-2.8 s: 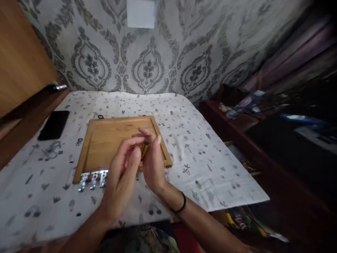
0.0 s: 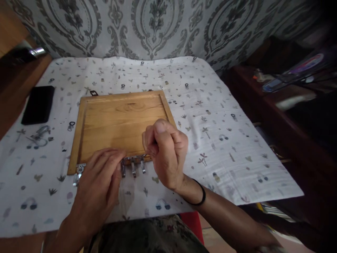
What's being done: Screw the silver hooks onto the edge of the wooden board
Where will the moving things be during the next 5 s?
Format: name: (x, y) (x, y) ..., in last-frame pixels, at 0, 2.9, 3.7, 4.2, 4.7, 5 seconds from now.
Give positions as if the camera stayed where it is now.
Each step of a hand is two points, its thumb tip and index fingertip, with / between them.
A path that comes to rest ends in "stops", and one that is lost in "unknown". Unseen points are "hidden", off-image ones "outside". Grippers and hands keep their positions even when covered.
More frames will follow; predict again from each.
yellow and black screwdriver: (149, 151) hidden hidden (145, 151) (147, 150) (144, 146)
left hand: (118, 165)/(129, 155) (141, 168)/(138, 161) (139, 168)/(139, 159) stops

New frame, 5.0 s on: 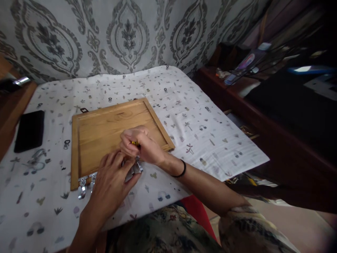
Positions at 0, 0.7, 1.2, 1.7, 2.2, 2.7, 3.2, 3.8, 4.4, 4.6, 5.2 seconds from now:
yellow and black screwdriver: (135, 145) (131, 150) (140, 147) (143, 144) (141, 144) (139, 147) (134, 153) (138, 145) stops
right hand: (119, 129)/(139, 149) (124, 138)/(122, 152) (138, 136)/(133, 144) (144, 133)/(138, 143) (142, 133)/(137, 143) (139, 143)/(135, 153) (124, 147)/(126, 155) (136, 120)/(132, 138) (116, 147)/(148, 151) (112, 135)/(146, 148) (134, 125)/(140, 153)

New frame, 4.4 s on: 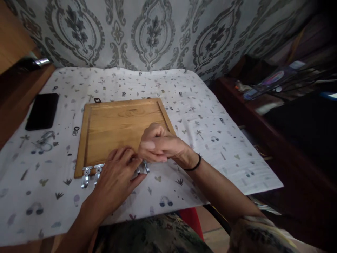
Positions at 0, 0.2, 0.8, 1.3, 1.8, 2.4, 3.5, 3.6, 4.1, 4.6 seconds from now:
yellow and black screwdriver: (157, 146) (157, 146) (157, 146) (147, 153) (143, 154) (159, 150) (157, 148) (155, 149) (154, 154) (153, 154)
left hand: (143, 170)/(143, 161) (143, 172)/(143, 160) (144, 173)/(142, 161) (144, 172)/(145, 159) (143, 173)/(142, 163) (144, 172)/(143, 162) (164, 138)/(166, 142) (163, 137)/(163, 140) (160, 139)/(161, 140) (160, 139)/(161, 141)
right hand: (139, 144)/(165, 153) (137, 129)/(162, 150) (161, 123)/(156, 154) (148, 155)/(162, 163) (144, 130)/(159, 159) (159, 122)/(161, 157) (179, 124)/(148, 135) (160, 138)/(147, 146) (145, 157)/(141, 156) (145, 157)/(141, 158)

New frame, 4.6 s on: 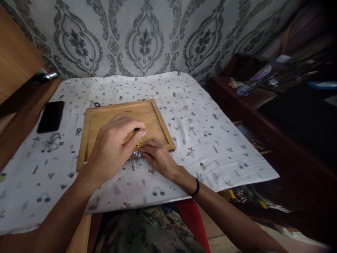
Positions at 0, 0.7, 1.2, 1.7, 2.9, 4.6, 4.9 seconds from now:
yellow and black screwdriver: (138, 142) (143, 143) (143, 149) hidden (142, 139) (150, 142) (148, 141)
left hand: (143, 130)/(145, 132) (147, 133)/(150, 136) (144, 125)/(148, 131) (161, 126)/(153, 133) (152, 109)/(146, 121) (171, 134)/(159, 143) (164, 124)/(157, 133)

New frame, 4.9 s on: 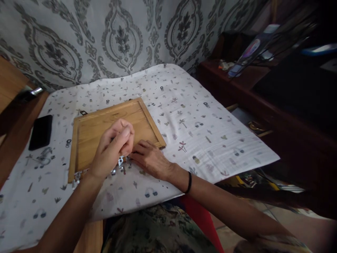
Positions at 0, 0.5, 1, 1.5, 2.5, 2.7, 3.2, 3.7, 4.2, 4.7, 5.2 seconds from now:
yellow and black screwdriver: (118, 146) (114, 146) (114, 148) (114, 150) hidden hidden (119, 147) (128, 149) (121, 148) (118, 150) (116, 151)
left hand: (132, 126)/(131, 135) (123, 125)/(124, 147) (124, 127)/(122, 146) (107, 119)/(106, 141) (124, 122)/(126, 136) (120, 125)/(123, 137) (117, 120)/(120, 132) (135, 122)/(129, 135) (121, 116)/(119, 130) (127, 114)/(127, 125) (126, 116)/(125, 131)

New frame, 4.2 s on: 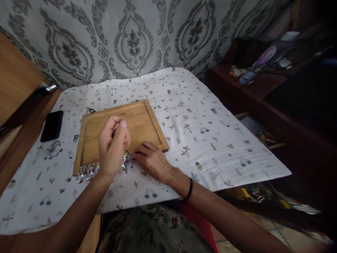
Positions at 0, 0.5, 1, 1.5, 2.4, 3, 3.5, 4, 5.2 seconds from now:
yellow and black screwdriver: (125, 148) (123, 149) (121, 150) hidden hidden (113, 143) (119, 144) hidden hidden
left hand: (128, 117)/(125, 130) (134, 115)/(133, 126) (132, 118)/(131, 131) (134, 124)/(133, 140) (116, 120)/(121, 143) (114, 119)/(121, 139) (124, 121)/(126, 141) (134, 122)/(133, 142) (134, 118)/(135, 136)
right hand: (132, 159)/(133, 158) (132, 160)/(133, 159) (133, 160)/(131, 159) (132, 160)/(133, 159) (131, 160)/(130, 157) (133, 159)/(132, 157) (133, 159)/(132, 157) (134, 158)/(133, 158) (141, 153)/(134, 155)

